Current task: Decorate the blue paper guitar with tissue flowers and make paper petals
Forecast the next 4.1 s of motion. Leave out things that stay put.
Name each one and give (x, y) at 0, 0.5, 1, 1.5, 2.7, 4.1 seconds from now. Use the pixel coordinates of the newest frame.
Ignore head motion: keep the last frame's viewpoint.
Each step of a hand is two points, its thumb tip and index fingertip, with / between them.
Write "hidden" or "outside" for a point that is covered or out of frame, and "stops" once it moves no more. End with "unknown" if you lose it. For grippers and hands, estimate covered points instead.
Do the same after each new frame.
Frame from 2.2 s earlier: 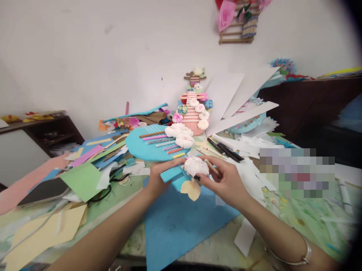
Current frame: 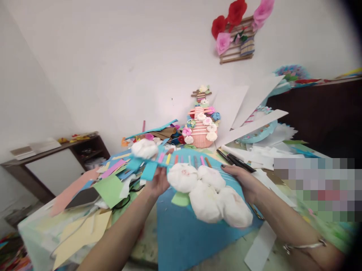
blue paper guitar with white flowers: (195, 172) (191, 175) (187, 186) (181, 189) (208, 153) (206, 145)
right hand: (219, 170)/(220, 170) (216, 181)/(211, 168) (213, 187)/(205, 174) (205, 192)/(199, 178) (215, 173)/(214, 163) (224, 166)/(225, 163)

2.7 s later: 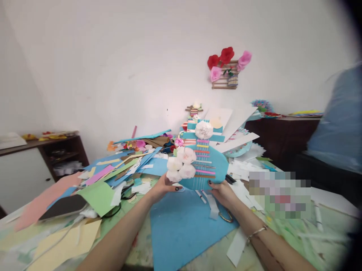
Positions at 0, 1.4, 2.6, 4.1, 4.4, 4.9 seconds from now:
blue paper guitar with white flowers: (203, 164) (200, 157) (205, 160) (195, 163) (201, 160) (201, 163)
left hand: (179, 188)/(180, 171) (187, 151)/(169, 133) (180, 163)/(176, 154) (171, 158)/(159, 142) (155, 161)/(161, 157) (174, 176)/(173, 167)
right hand: (208, 182)/(206, 173) (214, 176)/(214, 173) (218, 174)/(219, 172) (211, 178)/(211, 173) (211, 178)/(211, 173) (212, 180)/(213, 176)

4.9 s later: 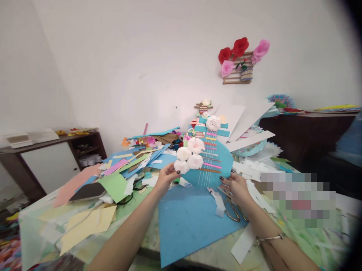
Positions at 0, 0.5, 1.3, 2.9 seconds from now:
blue paper guitar with white flowers: (208, 160) (203, 163) (197, 165) (208, 160)
left hand: (180, 171)/(180, 163) (185, 175)/(178, 164) (186, 155)/(179, 146) (179, 171)/(178, 163)
right hand: (219, 178)/(220, 174) (216, 180)/(217, 176) (210, 182)/(211, 176) (219, 179)/(221, 175)

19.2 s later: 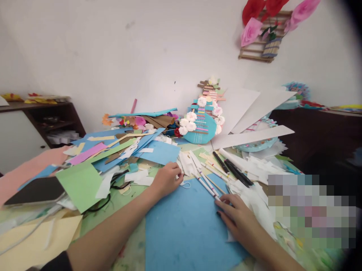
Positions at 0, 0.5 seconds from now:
left hand: (182, 174)/(181, 180) (172, 172)/(175, 160)
right hand: (222, 210)/(214, 205) (227, 201)/(220, 198)

